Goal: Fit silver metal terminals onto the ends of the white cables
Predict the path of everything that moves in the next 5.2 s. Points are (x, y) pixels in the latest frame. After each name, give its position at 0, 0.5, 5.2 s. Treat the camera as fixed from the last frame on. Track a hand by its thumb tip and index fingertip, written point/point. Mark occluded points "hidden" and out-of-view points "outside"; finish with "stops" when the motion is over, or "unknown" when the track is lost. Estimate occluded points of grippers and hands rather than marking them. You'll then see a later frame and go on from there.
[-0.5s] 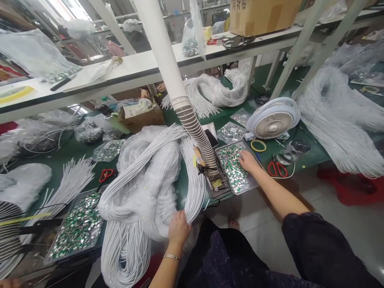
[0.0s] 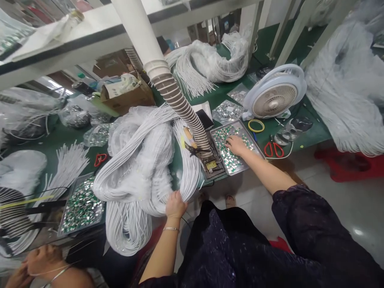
right hand: (226, 145)/(226, 141) (241, 159)/(238, 155) (333, 194)/(333, 184)

